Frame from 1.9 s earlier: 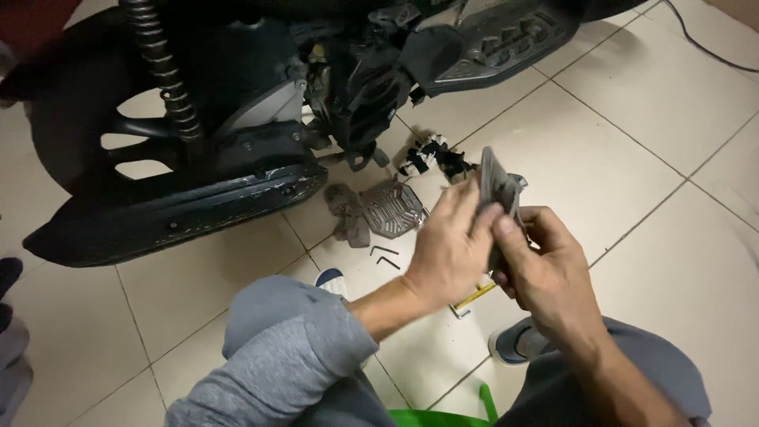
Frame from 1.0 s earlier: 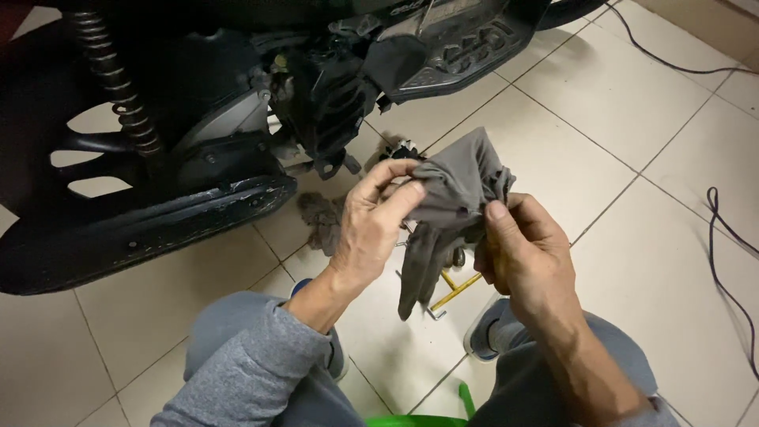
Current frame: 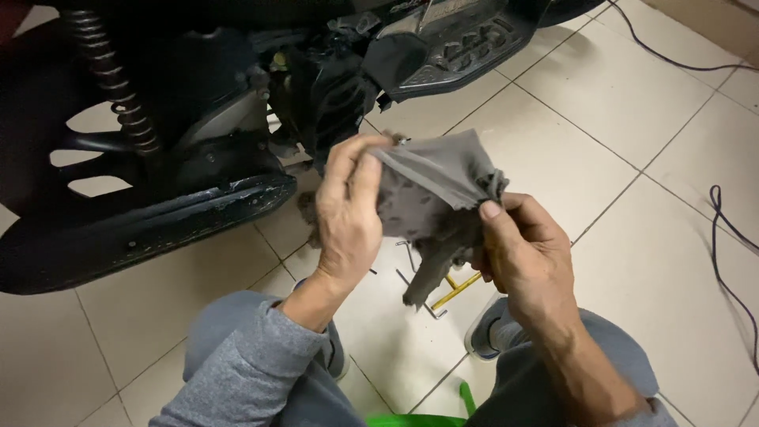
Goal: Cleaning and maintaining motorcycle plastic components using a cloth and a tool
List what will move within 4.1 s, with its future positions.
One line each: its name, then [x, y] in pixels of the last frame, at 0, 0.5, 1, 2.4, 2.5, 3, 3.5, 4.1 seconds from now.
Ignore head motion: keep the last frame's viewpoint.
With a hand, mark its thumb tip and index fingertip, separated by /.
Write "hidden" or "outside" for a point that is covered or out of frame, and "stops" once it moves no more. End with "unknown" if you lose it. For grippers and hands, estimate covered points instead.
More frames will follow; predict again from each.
grey cleaning cloth: [439, 192] [499, 174] [492, 218] [432, 178] [429, 177] [422, 169] [411, 166] [415, 156]
left hand: [374, 154]/[391, 139] [481, 241]/[492, 224] [374, 134]/[348, 113] [354, 135]/[345, 128] [353, 137]/[343, 129] [354, 144]/[346, 134] [350, 158]/[338, 150] [348, 159]/[338, 154]
right hand: [490, 210]/[477, 211] [500, 191]/[502, 187] [500, 210]/[488, 197] [422, 139]/[422, 134] [419, 138]/[419, 131] [417, 132]/[416, 125] [411, 147]/[410, 139] [427, 149]/[419, 140]

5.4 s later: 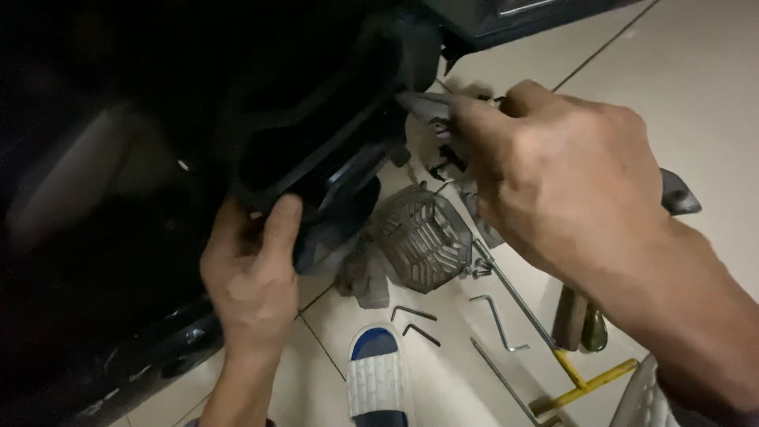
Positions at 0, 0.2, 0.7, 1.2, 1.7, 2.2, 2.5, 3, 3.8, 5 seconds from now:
grey cleaning cloth: [436, 113] [430, 122] [481, 168] [410, 126] [420, 133] [405, 136] [403, 132] [422, 103] [400, 113] [416, 66]
yellow-handled tool: hidden hidden hidden hidden hidden [602, 221] [586, 215] hidden hidden hidden
left hand: [285, 203]/[272, 180] [285, 204]/[273, 194] [285, 200]/[273, 186] [287, 202]/[274, 180] [289, 204]/[276, 182] [286, 207]/[276, 186] [288, 207]/[275, 179] [286, 211]/[276, 182] [291, 211]/[280, 186] [297, 215]/[292, 194]
right hand: [493, 157]/[470, 119] [489, 157]/[465, 124] [539, 180]/[476, 120] [463, 139]/[444, 128] [478, 170]/[444, 131] [449, 172]/[415, 131] [416, 169]/[407, 129] [486, 154]/[445, 105] [497, 156]/[426, 114] [480, 127]/[433, 55]

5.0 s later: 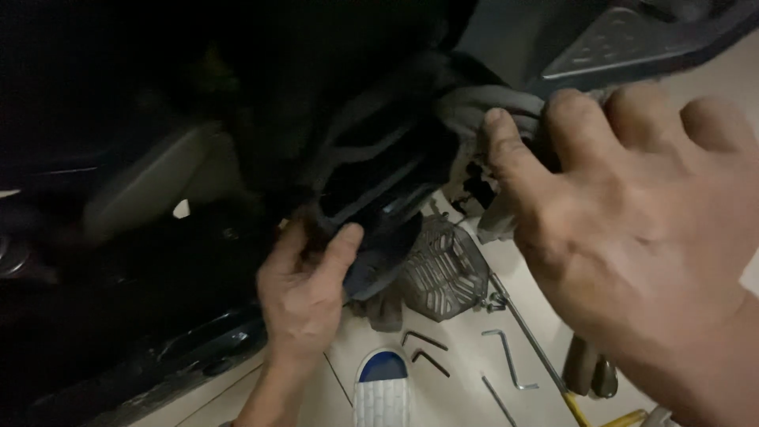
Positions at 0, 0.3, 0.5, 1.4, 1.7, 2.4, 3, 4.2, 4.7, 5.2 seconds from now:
grey cleaning cloth: [480, 113] [453, 122] [471, 137] [497, 159] [475, 100] [467, 136] [473, 154] [469, 210] [432, 215] [461, 214]
left hand: [350, 228]/[344, 209] [350, 230]/[345, 214] [359, 234]/[346, 217] [357, 236]/[349, 216] [360, 235]/[351, 218] [356, 236]/[343, 205] [359, 237]/[349, 213] [355, 236]/[340, 213] [355, 237]/[341, 227] [352, 237]/[339, 208]
right hand: [531, 169]/[497, 105] [500, 173]/[460, 120] [548, 214]/[490, 129] [569, 231]/[520, 138] [541, 166]/[494, 88] [542, 181]/[488, 112] [555, 206]/[502, 125] [517, 229]/[500, 190] [491, 252]/[456, 212] [513, 228]/[484, 193]

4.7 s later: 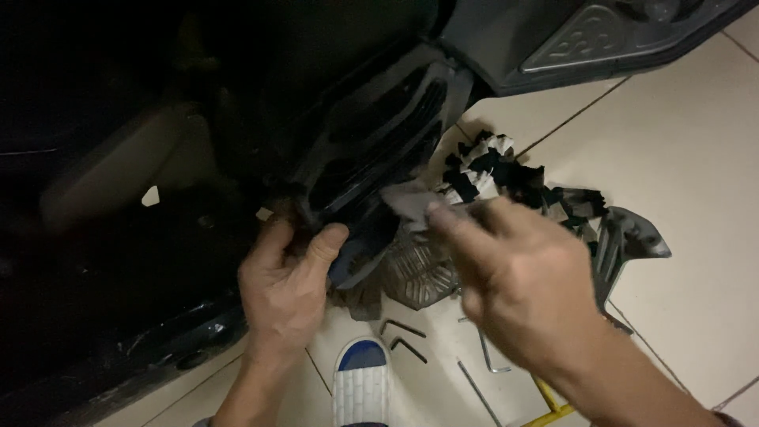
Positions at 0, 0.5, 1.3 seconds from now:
grey cleaning cloth: [415, 208] [443, 206] [424, 212]
left hand: [336, 229]/[322, 220] [334, 229]/[319, 200] [335, 225]/[321, 208]
right hand: [472, 244]/[438, 204] [494, 220]/[466, 186] [474, 243]/[449, 204]

